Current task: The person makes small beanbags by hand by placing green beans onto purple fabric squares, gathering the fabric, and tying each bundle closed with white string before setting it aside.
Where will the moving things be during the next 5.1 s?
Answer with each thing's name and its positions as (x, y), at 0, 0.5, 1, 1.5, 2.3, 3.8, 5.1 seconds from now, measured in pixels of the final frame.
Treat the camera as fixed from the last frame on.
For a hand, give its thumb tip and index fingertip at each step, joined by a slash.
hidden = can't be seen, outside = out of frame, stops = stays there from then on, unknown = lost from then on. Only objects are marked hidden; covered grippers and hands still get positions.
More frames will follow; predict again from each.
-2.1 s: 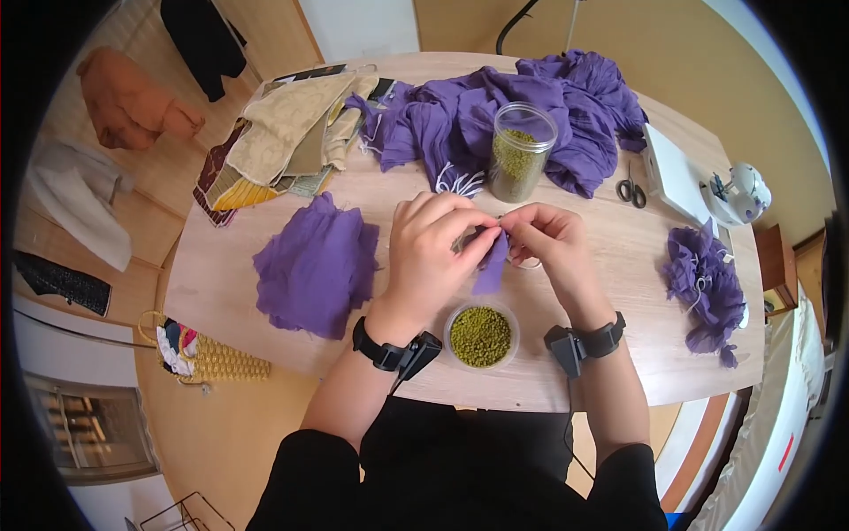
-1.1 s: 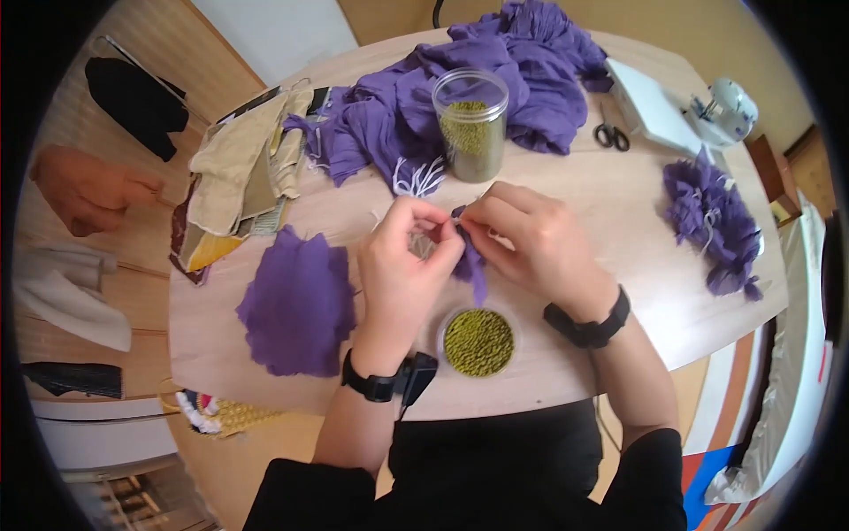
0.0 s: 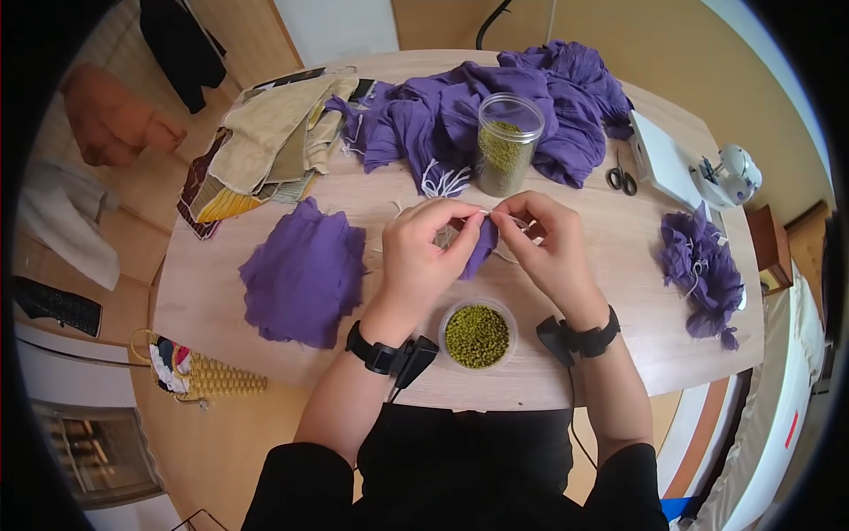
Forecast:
small purple fabric bundle tied with string: (482, 244) (477, 251) (484, 246) (648, 223) hidden hidden hidden
purple fabric square: (305, 271) (305, 271) (305, 271) (305, 271) (305, 271) (324, 210) (458, 199)
left hand: (477, 218)/(475, 211) (465, 218)/(461, 216) (459, 212)/(457, 217) (472, 207)/(475, 212) (375, 246)/(370, 246) (248, 224)/(244, 219) (400, 175)/(460, 166)
right hand: (498, 220)/(498, 214) (503, 228)/(501, 223) (506, 239)/(503, 219) (638, 222)/(638, 202) (613, 250)/(615, 245) (375, 309)/(363, 203) (471, 266)/(459, 237)

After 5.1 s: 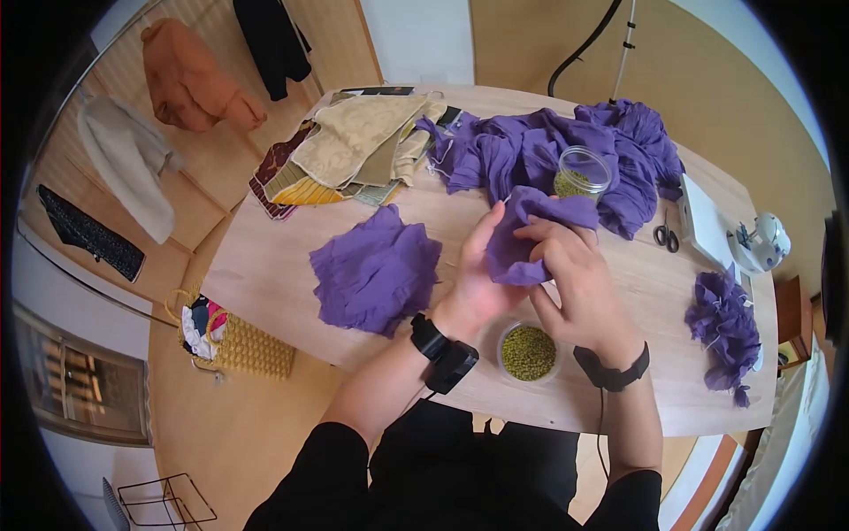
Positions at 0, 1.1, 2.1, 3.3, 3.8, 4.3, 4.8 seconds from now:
purple fabric square: (528, 232) (514, 245) (528, 248) (535, 248) (526, 258) (526, 272) (529, 262)
left hand: (497, 200)/(545, 202) (495, 211)/(537, 213) (492, 219)/(524, 213) (492, 220)/(530, 214) (504, 227)/(543, 229) (505, 227)/(541, 220) (501, 227)/(528, 213)
right hand: (543, 285)/(539, 259) (518, 305)/(518, 263) (542, 353)/(542, 350) (532, 345)/(524, 338) (539, 272)/(536, 272) (531, 245)/(526, 239) (538, 341)/(532, 332)

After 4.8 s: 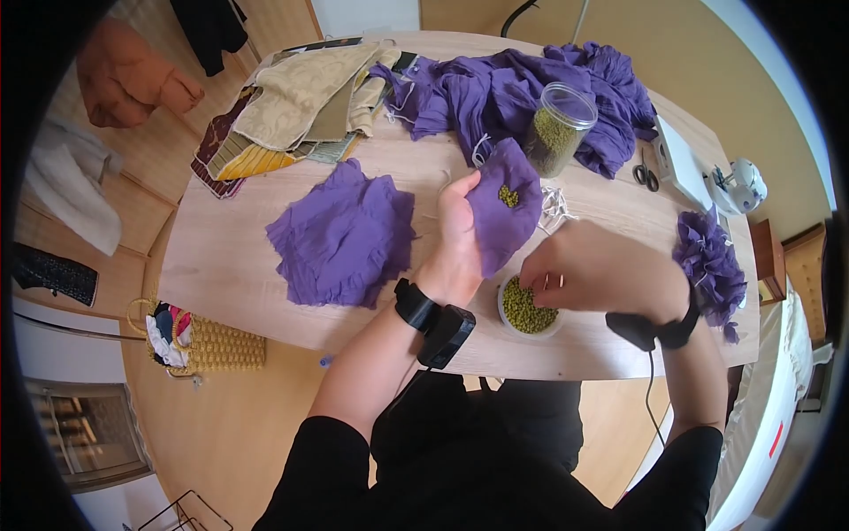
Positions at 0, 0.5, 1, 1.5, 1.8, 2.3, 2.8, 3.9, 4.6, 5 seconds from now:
purple fabric square: (504, 207) (504, 204) (504, 209) (503, 217) (511, 213) (509, 209) (505, 208) (497, 212) (484, 244) (527, 225)
left hand: (484, 170)/(514, 152) (485, 172)/(515, 157) (492, 176)/(529, 168) (490, 170)/(524, 161) (497, 177)/(531, 170) (490, 173)/(527, 166) (487, 170)/(516, 158) (474, 153)/(512, 175) (491, 150)/(501, 188) (527, 180)/(562, 201)
right hand: (546, 292)/(536, 283) (534, 306)/(536, 301) (545, 229)/(537, 223) (531, 198)/(521, 186) (555, 195)/(543, 185) (548, 234)/(537, 223) (576, 251)/(563, 238) (540, 263)/(523, 249) (534, 259)/(511, 228) (551, 232)/(554, 219)

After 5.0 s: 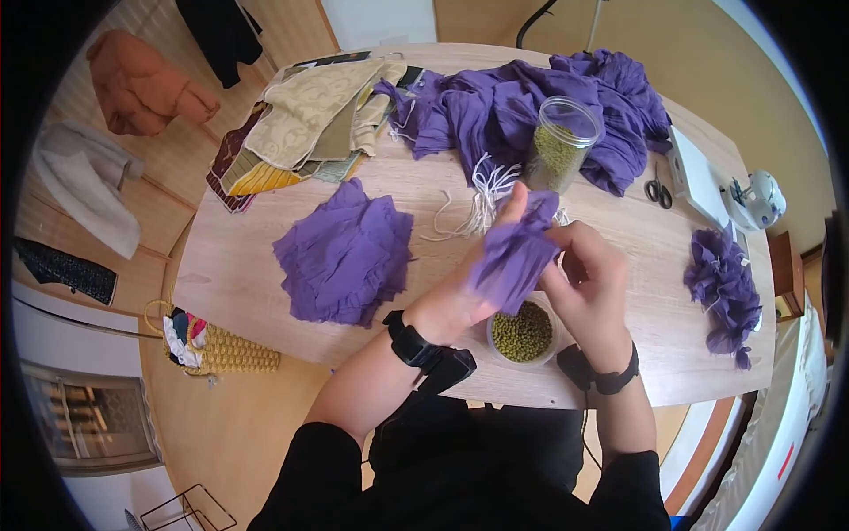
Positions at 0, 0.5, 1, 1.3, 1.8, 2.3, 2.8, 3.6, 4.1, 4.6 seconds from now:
purple fabric square: (516, 252) (535, 213) (493, 218) (505, 231) (499, 220) (502, 218) (562, 186) (501, 210) (503, 221) (523, 199)
left hand: (515, 205)/(556, 226) (572, 264)/(574, 232) (527, 193)/(573, 202) (561, 217)/(591, 212) (541, 206)/(545, 250) (427, 156)/(444, 200) (569, 242)/(574, 227) (524, 184)/(533, 237) (433, 159)/(465, 194) (572, 244)/(580, 243)
right hand: (541, 261)/(544, 246) (565, 228)/(570, 245) (518, 274)/(534, 243) (532, 267)/(542, 245) (529, 267)/(530, 259) (541, 251)/(541, 278) (581, 226)/(562, 237) (537, 253)/(524, 275) (538, 249)/(532, 274) (548, 247)/(547, 250)

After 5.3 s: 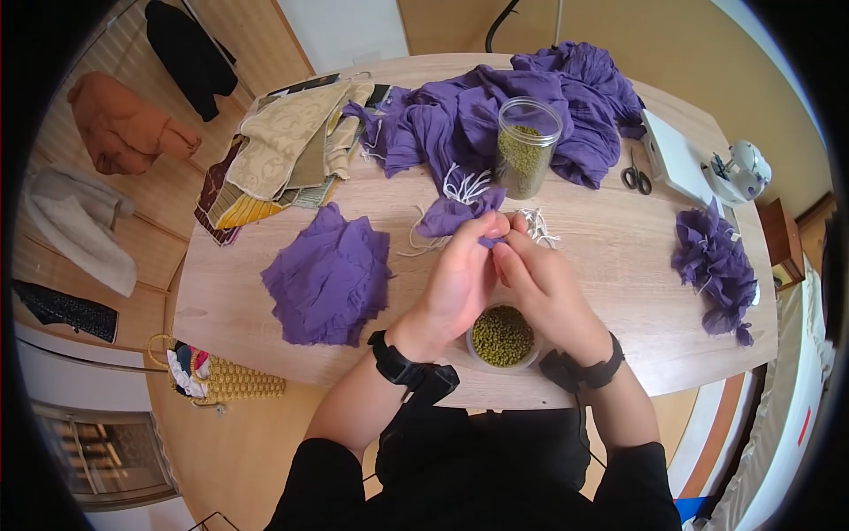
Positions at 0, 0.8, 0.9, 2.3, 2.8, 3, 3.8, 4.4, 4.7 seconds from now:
purple fabric square: (462, 215) (456, 210) (457, 211) (474, 213) (480, 216) (476, 216) (480, 227) (491, 215) (490, 209)
piece of white string: hidden hidden hidden (550, 212) (529, 231) (527, 238) (525, 239) (531, 239) (526, 246)
left hand: (481, 211)/(491, 240) (483, 199)/(499, 224) (478, 198)/(493, 224) (504, 215)/(505, 240) (516, 222)/(514, 252) (517, 222)/(518, 250) (523, 231)/(523, 231) (528, 231)/(526, 215) (524, 231)/(522, 217)
right hand: (500, 254)/(494, 253) (510, 243)/(507, 259) (510, 241)/(507, 259) (567, 207)/(560, 209) (546, 234)/(538, 231) (537, 256)/(528, 244) (527, 243)/(522, 246) (527, 243)/(527, 239) (519, 248)/(522, 244)

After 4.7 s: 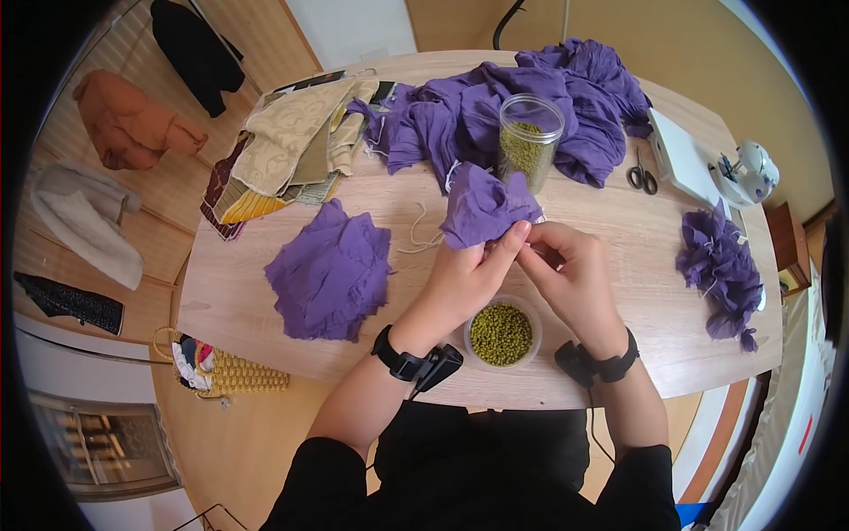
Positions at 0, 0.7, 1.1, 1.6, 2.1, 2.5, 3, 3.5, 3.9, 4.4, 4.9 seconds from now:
purple fabric square: (488, 207) (492, 207) (487, 203) (519, 225) (538, 306) (503, 200) (484, 207) (485, 207) (498, 196) (534, 197) (546, 234)
piece of white string: (525, 244) (504, 253) (510, 249) (515, 262) (520, 276) (521, 264) (495, 246) (510, 259) (522, 270) (538, 259) (553, 289)
left hand: (522, 229)/(522, 215) (507, 223)/(501, 244) (503, 214)/(506, 248) (511, 287)/(508, 273) (525, 319)/(509, 305) (501, 214)/(499, 263) (483, 199)/(528, 223) (495, 210)/(531, 219) (494, 236)/(532, 232) (508, 231)/(509, 231) (538, 289)/(523, 283)
right hand: (518, 246)/(521, 242) (515, 265)/(518, 258) (530, 257)/(531, 249) (516, 289)/(519, 279) (532, 272)/(532, 273) (529, 249)/(526, 249) (507, 263)/(507, 248) (506, 261)/(507, 240) (525, 242)/(517, 242) (541, 235)/(534, 237) (540, 266)/(536, 267)

